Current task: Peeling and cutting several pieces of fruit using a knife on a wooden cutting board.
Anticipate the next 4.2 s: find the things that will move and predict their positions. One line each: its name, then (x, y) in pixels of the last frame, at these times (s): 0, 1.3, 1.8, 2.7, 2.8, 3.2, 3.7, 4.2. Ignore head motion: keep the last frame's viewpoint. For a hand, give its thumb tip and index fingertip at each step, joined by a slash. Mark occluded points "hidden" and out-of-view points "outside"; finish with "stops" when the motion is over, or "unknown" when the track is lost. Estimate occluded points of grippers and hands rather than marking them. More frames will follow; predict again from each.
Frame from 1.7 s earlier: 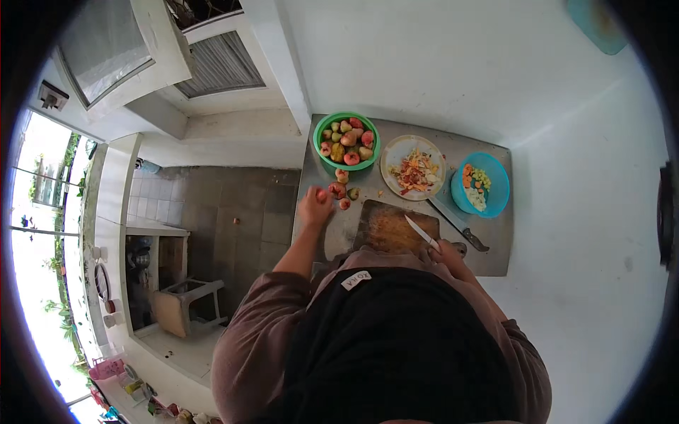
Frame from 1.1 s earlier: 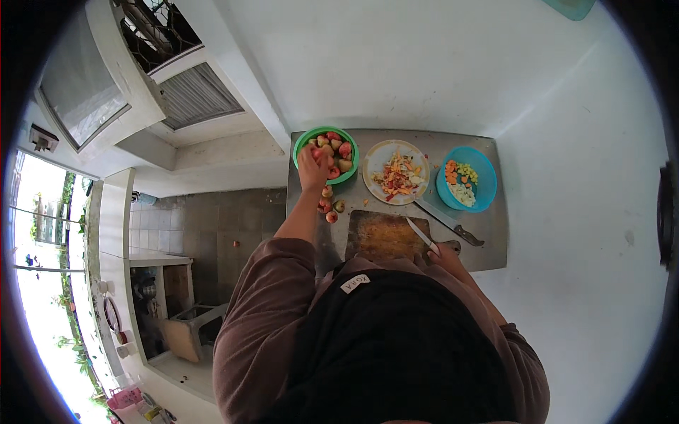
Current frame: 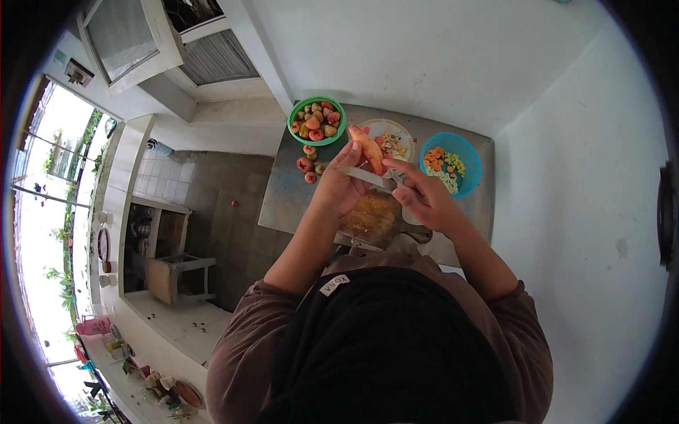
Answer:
small kitchen knife with pale blade: (380, 181) (391, 172) (382, 192) (381, 113) (375, 110) (354, 150) (350, 144) (354, 128)
orange sweet potato wedge: (368, 148) (400, 170) (387, 160) (340, 147) (342, 144) (352, 133) (356, 127) (363, 140)
left hand: (352, 142)/(367, 131) (382, 162)/(395, 153) (371, 158)/(392, 157) (331, 147)/(339, 145) (330, 144)/(338, 141) (341, 134)/(350, 126) (346, 132)/(358, 125) (353, 138)/(364, 134)
right hand: (400, 191)/(393, 166) (412, 192)/(407, 160) (404, 202)/(390, 177) (389, 122)/(385, 113) (387, 121)/(383, 111) (371, 154)/(360, 123) (368, 153)/(358, 128) (373, 143)/(365, 109)

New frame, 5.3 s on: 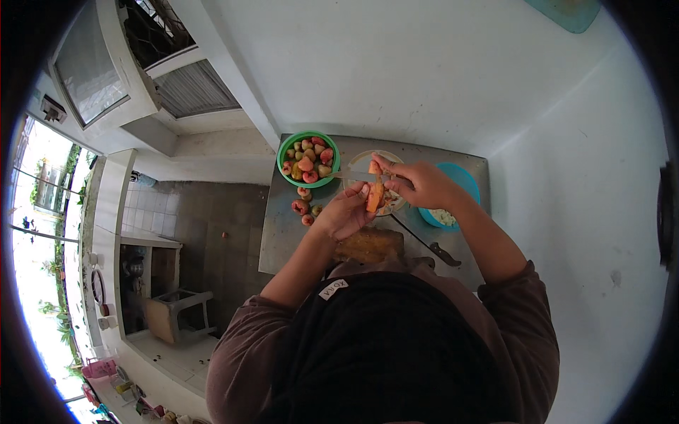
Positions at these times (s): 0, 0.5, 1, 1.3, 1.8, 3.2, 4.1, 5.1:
small kitchen knife with pale blade: (371, 177) (374, 182) (376, 177) (379, 147) hidden (372, 229) (393, 221) (394, 211)
orange sweet potato wedge: (376, 188) (377, 198) (377, 198) (360, 185) (338, 187) (373, 201) (393, 202) (392, 197)
left hand: (362, 187)/(374, 185) (366, 196)/(381, 191) (367, 198)/(383, 188) (351, 183)/(362, 171) (330, 188)/(337, 176) (364, 199)/(380, 191) (388, 213)/(395, 189) (387, 205)/(391, 184)
right hand: (391, 189)/(377, 156) (396, 192)/(379, 162) (393, 180)/(379, 160) (399, 168)/(384, 147) (384, 210)/(387, 208) (388, 236)/(383, 193) (412, 231)/(404, 198) (416, 219)/(402, 188)

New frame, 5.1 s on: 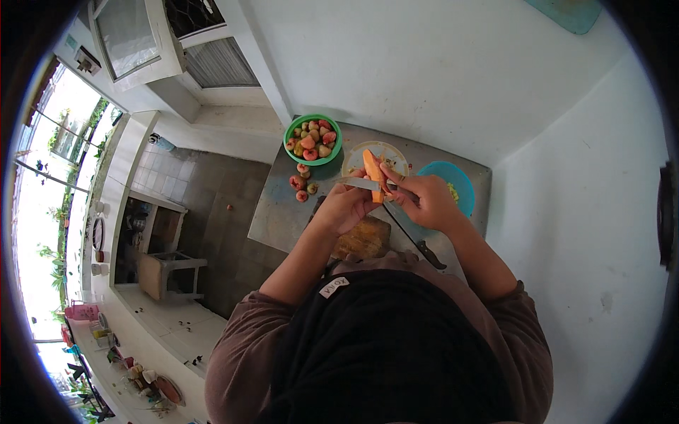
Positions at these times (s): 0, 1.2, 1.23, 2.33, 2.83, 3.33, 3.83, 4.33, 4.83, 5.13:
small kitchen knife with pale blade: (372, 185) (363, 166) (363, 164) (372, 143) (374, 148) (359, 170) (358, 168) (358, 160) (364, 153) (363, 161)
orange sweet potato wedge: (375, 175) (365, 169) (366, 169) (367, 161) (349, 150) (358, 153) (359, 158) (359, 157) (364, 158) (364, 156)
left hand: (367, 180)/(376, 163) (356, 174)/(366, 172) (356, 172)/(366, 171) (359, 161)/(371, 150) (342, 144)/(353, 141) (345, 147)/(363, 147) (348, 155)/(362, 151) (350, 160)/(362, 151) (354, 158)/(367, 150) (356, 160)/(368, 154)
right hand: (394, 198)/(383, 164) (379, 176)/(373, 150) (379, 174)/(373, 148) (383, 149)/(373, 131) (379, 154)/(374, 123) (375, 175)/(366, 139) (379, 178)/(367, 143) (381, 175)/(367, 142) stops

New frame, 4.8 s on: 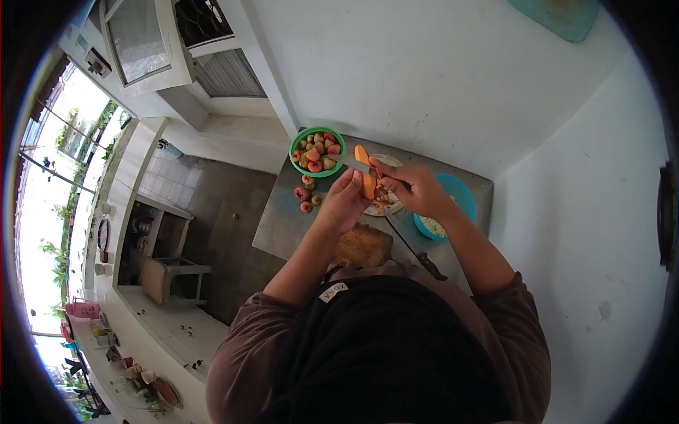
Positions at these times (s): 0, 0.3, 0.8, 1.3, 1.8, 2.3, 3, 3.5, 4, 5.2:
small kitchen knife with pale blade: (365, 167) (364, 174) (367, 165) (366, 164) (370, 160) (384, 129) (362, 190) (356, 186) (360, 182) (367, 157)
left hand: (356, 171)/(369, 164) (358, 173)/(370, 168) (359, 173)/(376, 170) (358, 169)/(373, 170) (358, 170)/(372, 173) (357, 166)/(370, 164) (339, 158)/(362, 158) (341, 162)/(359, 158) (348, 161)/(363, 159) (360, 163)/(372, 161)
right hand: (386, 184)/(374, 155) (386, 187)/(373, 154) (388, 179)/(378, 155) (384, 178)/(375, 149) (386, 169)/(376, 145) (402, 153)/(391, 132) (375, 199)/(364, 157) (375, 193)/(362, 170) (381, 190)/(367, 159) (382, 166)/(374, 147)

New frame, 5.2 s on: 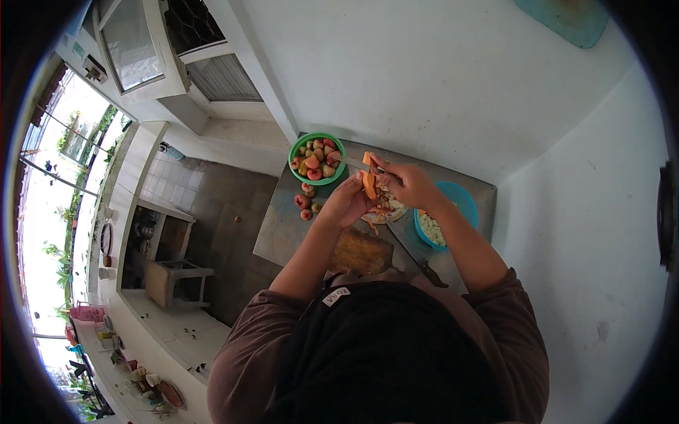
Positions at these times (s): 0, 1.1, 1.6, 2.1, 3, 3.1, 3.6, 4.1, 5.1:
small kitchen knife with pale blade: (366, 167) (371, 154) (369, 152) (370, 138) (358, 183) (359, 182) (359, 178) (359, 179) (364, 162)
right hand: (382, 177)/(373, 156) (382, 168)/(376, 149) (379, 163)/(374, 150) (384, 156)/(375, 138) (378, 198)/(365, 164) (380, 196)/(367, 164) (382, 192)/(369, 160) (380, 190)/(367, 159) (383, 177)/(375, 151)

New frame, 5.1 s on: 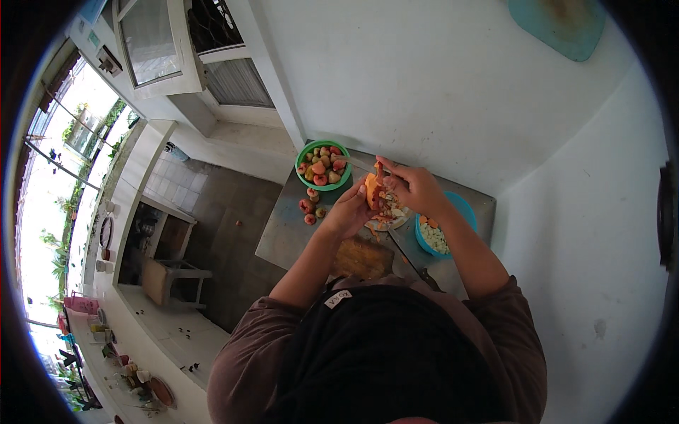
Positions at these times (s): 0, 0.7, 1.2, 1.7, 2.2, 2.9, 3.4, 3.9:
small kitchen knife with pale blade: (370, 167) (390, 137) (366, 198) (367, 206) (367, 187) (375, 200) (367, 184) (371, 174)
orange sweet potato wedge: (372, 191) (362, 176) (362, 174) (365, 179) (366, 177) (375, 176) (372, 178) (384, 197)
left hand: (362, 185)/(376, 174) (355, 179)/(362, 167) (351, 175)/(364, 168) (355, 181)/(369, 175) (357, 182)/(369, 177) (366, 181)/(378, 175) (366, 189)/(372, 182) (373, 191)/(385, 183)
right hand: (387, 182)/(380, 158) (397, 164)/(387, 141) (380, 205)/(372, 167) (383, 212)/(372, 176) (384, 200)/(374, 180) (390, 204)/(377, 169) (390, 194)/(373, 173) (394, 185)/(378, 165)

